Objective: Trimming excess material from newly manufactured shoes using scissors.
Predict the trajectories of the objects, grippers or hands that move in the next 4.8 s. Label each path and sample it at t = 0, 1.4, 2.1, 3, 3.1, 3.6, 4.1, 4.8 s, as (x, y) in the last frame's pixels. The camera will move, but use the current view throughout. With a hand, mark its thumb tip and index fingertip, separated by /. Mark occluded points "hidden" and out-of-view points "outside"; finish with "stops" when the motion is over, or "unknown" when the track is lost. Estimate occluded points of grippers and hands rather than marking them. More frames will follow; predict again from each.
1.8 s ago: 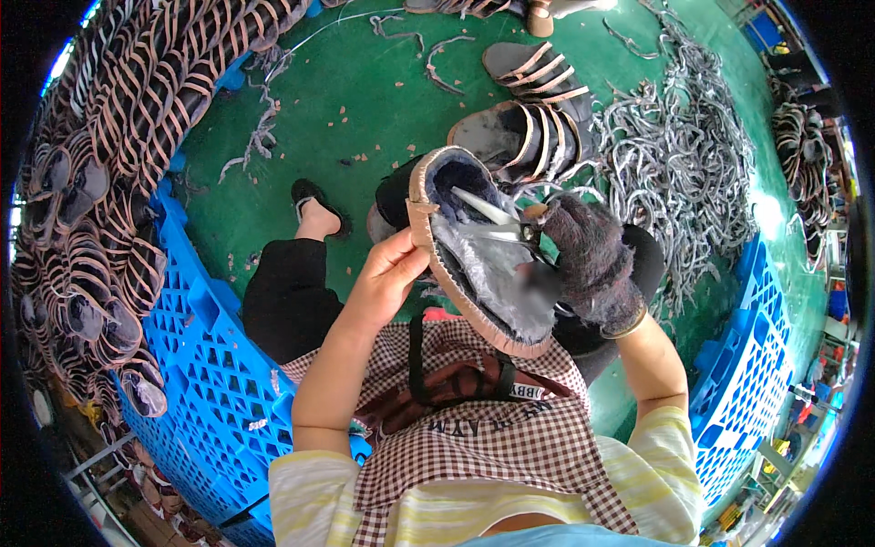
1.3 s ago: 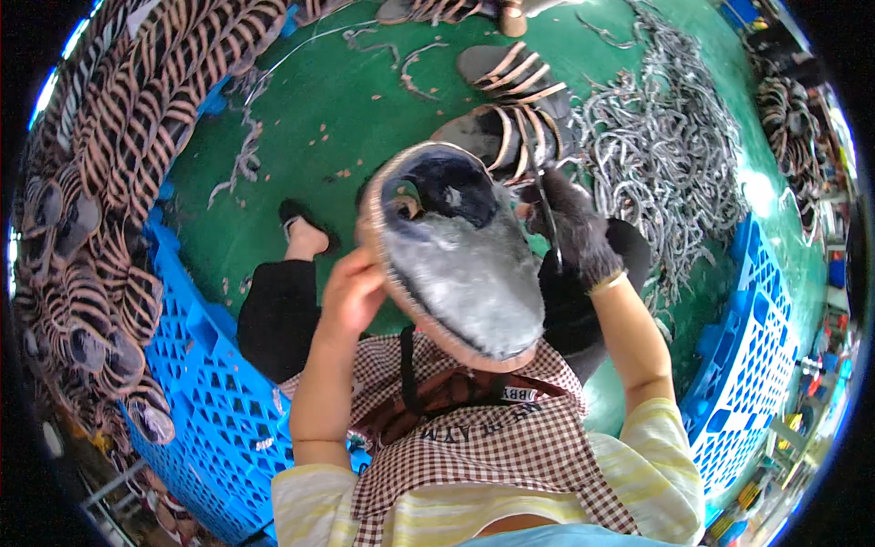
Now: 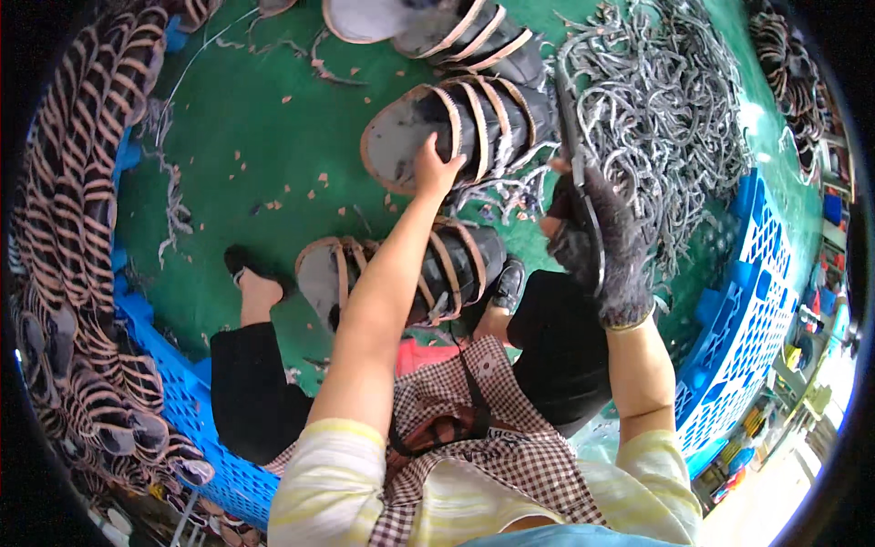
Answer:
large metal scissors: (574, 157) (599, 298) (697, 345) (502, 412) (501, 415) (510, 446) (515, 409) (478, 435)
black fur-lined shoe upper with tan trim: (413, 137) (515, 351) (455, 328) (285, 429) (282, 433) (287, 414) (280, 415) (276, 442)
left hand: (448, 162)/(427, 145) (489, 335)/(489, 333) (349, 333)/(378, 302) (336, 458)/(289, 438) (337, 462)/(288, 444) (333, 454)/(282, 428) (331, 450)/(287, 424) (257, 476)/(248, 459)
right hand: (543, 229)/(558, 170) (593, 336)/(612, 288) (625, 396)/(655, 317) (505, 440)/(516, 400) (504, 451)/(508, 410) (522, 489)/(500, 438) (516, 427)/(538, 402) (503, 439)/(494, 433)

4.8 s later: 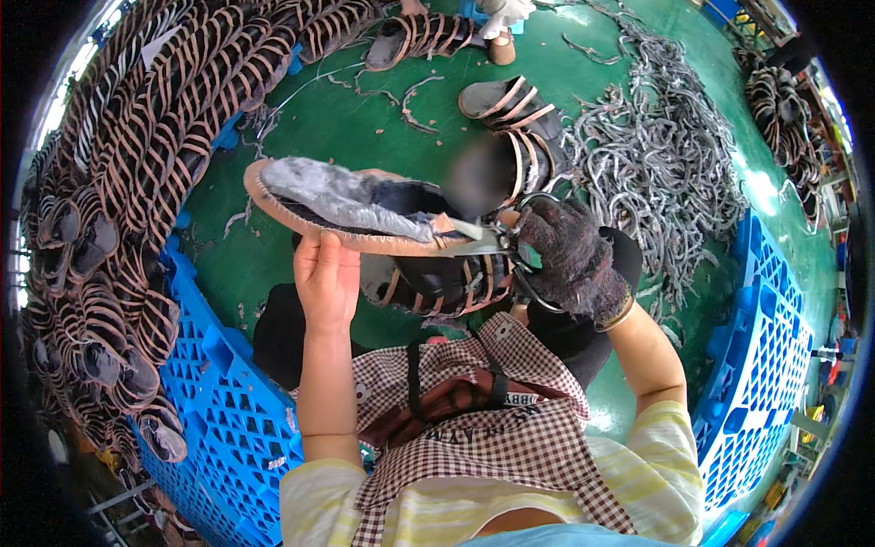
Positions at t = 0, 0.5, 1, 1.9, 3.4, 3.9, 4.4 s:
large metal scissors: (502, 241) (487, 258) (491, 255) (485, 245) (513, 273) (486, 261) (487, 267)
black fur-lined shoe upper with tan trim: (362, 208) (384, 210) (380, 206) (398, 220) (431, 224) (388, 230) (394, 237)
left hand: (324, 238)/(332, 213) (344, 244)/(359, 210) (349, 246)/(365, 211) (393, 251)/(413, 227) (359, 188)/(379, 187) (334, 238)/(346, 212) (354, 250)/(368, 228)
right hand: (521, 263)/(513, 224) (502, 291)/(501, 237) (511, 273)/(504, 227) (494, 279)/(496, 233) (529, 276)/(522, 251) (505, 284)/(496, 237) (500, 292)/(494, 245)

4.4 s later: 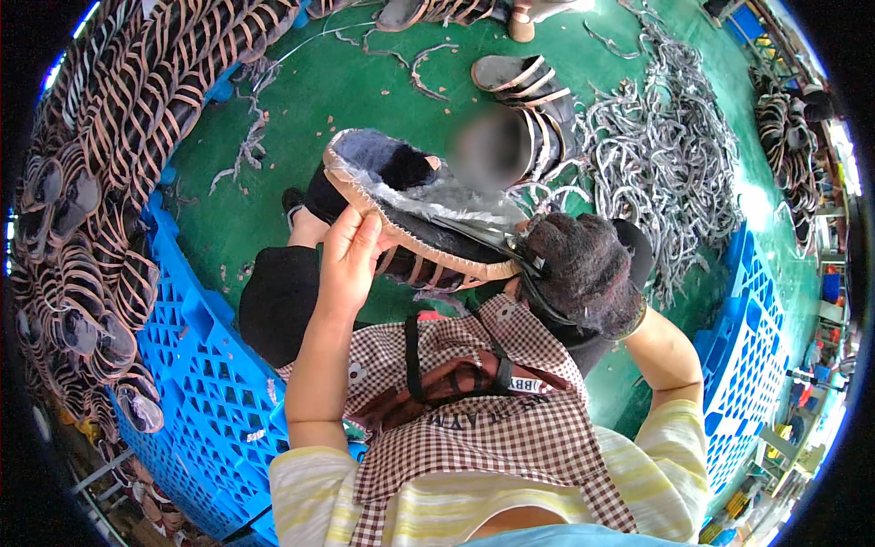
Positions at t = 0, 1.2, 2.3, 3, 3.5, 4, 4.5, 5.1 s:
large metal scissors: (517, 249) (477, 218) (527, 135) (508, 110) (548, 167) (620, 215) (649, 164) (591, 157)
black fur-lined shoe upper with tan trim: (417, 205) (472, 243) (349, 171) (370, 219) stops
black fur-lined shoe upper with tan trim: (489, 148) (489, 148) (497, 133) (445, 126) (537, 240) (547, 268) (511, 222) (420, 131)
left hand: (371, 216)/(388, 192) (430, 274)/(436, 272) (380, 193)/(371, 191) (501, 167)/(487, 144) (520, 173)/(527, 160) (500, 241)/(497, 230) (472, 148)/(491, 141) (425, 217)/(412, 183)
right hand: (527, 276)/(528, 227) (507, 243)/(501, 200) (525, 144)/(529, 129) (507, 115)/(513, 95) (564, 184)/(555, 140) (615, 245)/(617, 214) (620, 195)/(616, 164) (548, 196)/(577, 154)

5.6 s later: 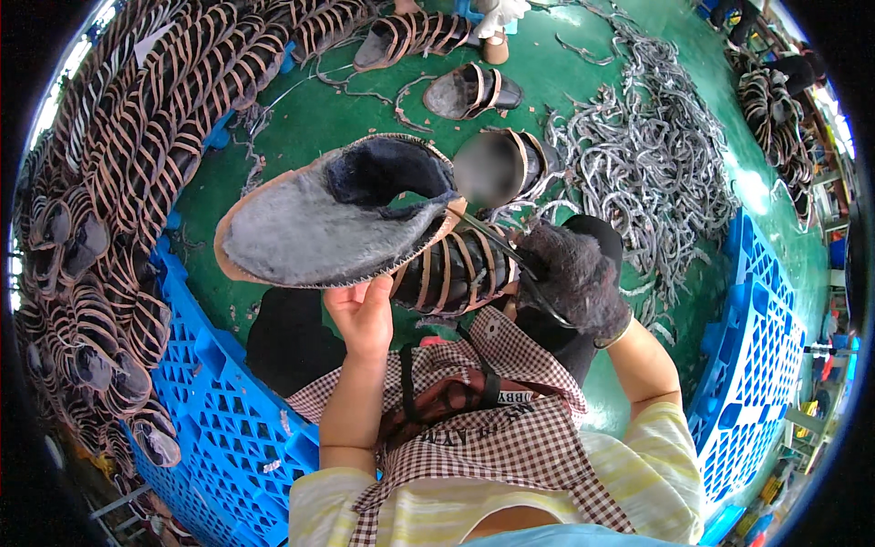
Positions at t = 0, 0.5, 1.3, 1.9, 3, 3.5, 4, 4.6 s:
large metal scissors: (509, 250) (515, 238) (478, 257) (464, 268) (462, 265) (462, 275) (461, 277) (469, 262)
black fur-lined shoe upper with tan trim: (342, 212) (346, 213) (371, 217) (393, 221) (393, 224) (409, 232) (403, 242) (381, 222)
left hand: (384, 285)/(363, 253) (343, 269)/(336, 235) (370, 269)/(379, 236) (417, 271)/(422, 255) (355, 234)/(371, 219) (391, 251)/(406, 245) (370, 244)/(388, 237) (417, 278)/(421, 267)
right hand: (520, 279)/(520, 240) (529, 268)/(525, 224) (498, 280)/(491, 233) (467, 309)/(472, 248) (473, 283)/(474, 244) (465, 319)/(472, 269) (472, 308)/(472, 270) (472, 293)/(470, 262)

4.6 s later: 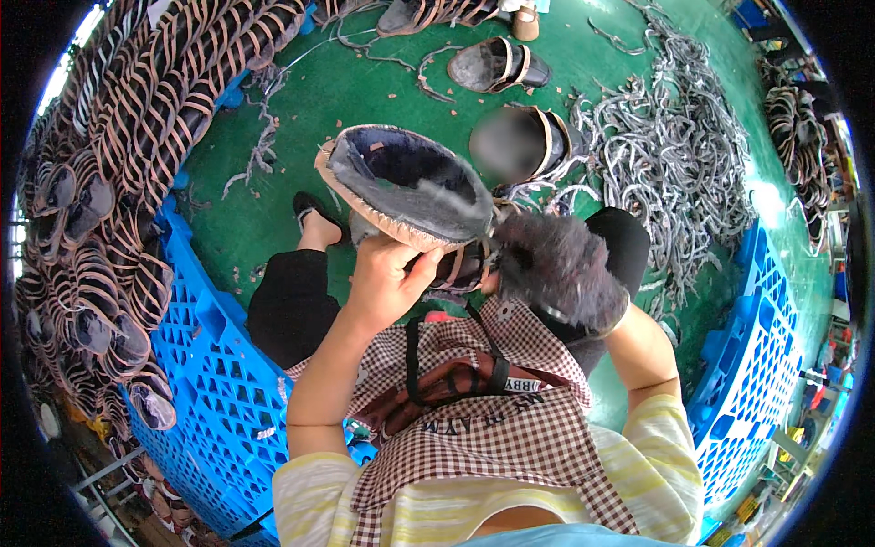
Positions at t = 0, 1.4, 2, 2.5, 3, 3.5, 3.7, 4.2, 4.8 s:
large metal scissors: (498, 239) (566, 182) (552, 173) (471, 205) (565, 144) (542, 145) (517, 180) (481, 170) (561, 110)
black fur-lined shoe upper with tan trim: (406, 187) (446, 192) (418, 219) (456, 223) (461, 227) (458, 183) (403, 197) (396, 192) (323, 182)
left hand: (439, 251)/(445, 239) (341, 207)/(347, 171) (305, 234)/(318, 203) (393, 228)/(407, 221) (375, 213)/(389, 209) (408, 166)/(427, 169) (475, 222)/(462, 207) (480, 253)/(475, 222) (374, 206)/(367, 200)
right hand: (498, 274)/(498, 239) (534, 231)/(556, 187) (560, 196)/(567, 164) (520, 209)/(497, 172) (550, 136)/(549, 111) (509, 193)/(531, 147) (521, 204)/(525, 164) (509, 186)/(503, 157) (561, 127)/(570, 118)

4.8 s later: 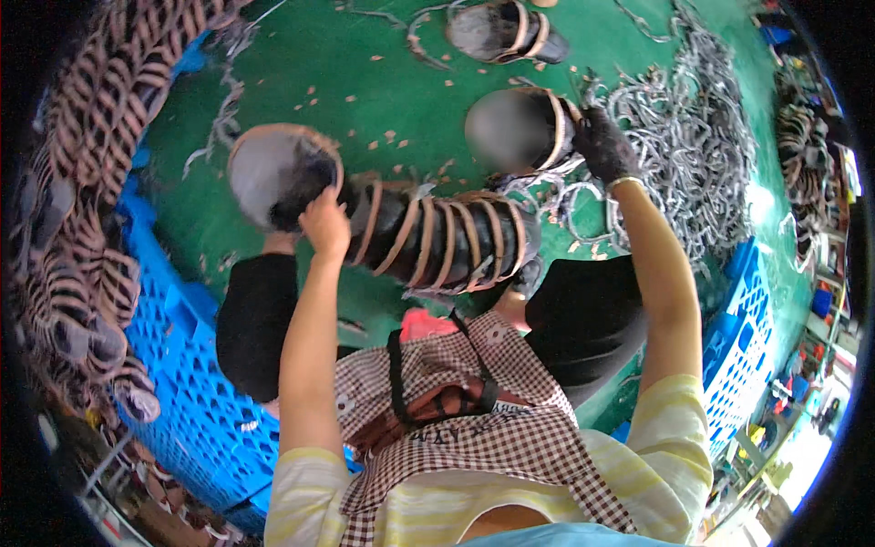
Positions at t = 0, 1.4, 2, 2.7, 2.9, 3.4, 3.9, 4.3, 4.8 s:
large metal scissors: (580, 109) (565, 259) (660, 301) (648, 261) (653, 255) (693, 238) (586, 325) (578, 330) (622, 274)
black fur-lined shoe upper with tan trim: (287, 178) (359, 214) (359, 214) (359, 214) (359, 214) hidden hidden hidden hidden
black fur-lined shoe upper with tan trim: (514, 130) (494, 299) (579, 339) (569, 313) (560, 305) (543, 262) (394, 277) (361, 302) (379, 294)
left hand: (348, 204)/(339, 197) (453, 379)/(475, 349) (599, 352)/(618, 322) (543, 280)/(547, 273) (498, 268)/(494, 263) (497, 278)/(535, 241) (437, 305)/(454, 257) (434, 325)/(407, 270) (468, 335)/(457, 290)
right hand: (578, 131)/(588, 120) (584, 282)/(585, 252) (646, 322)/(669, 300) (627, 281)/(634, 252) (623, 281)/(634, 252) (644, 256)/(673, 215) (588, 339)/(622, 312) (575, 365)/(595, 326) (596, 313)/(608, 262)

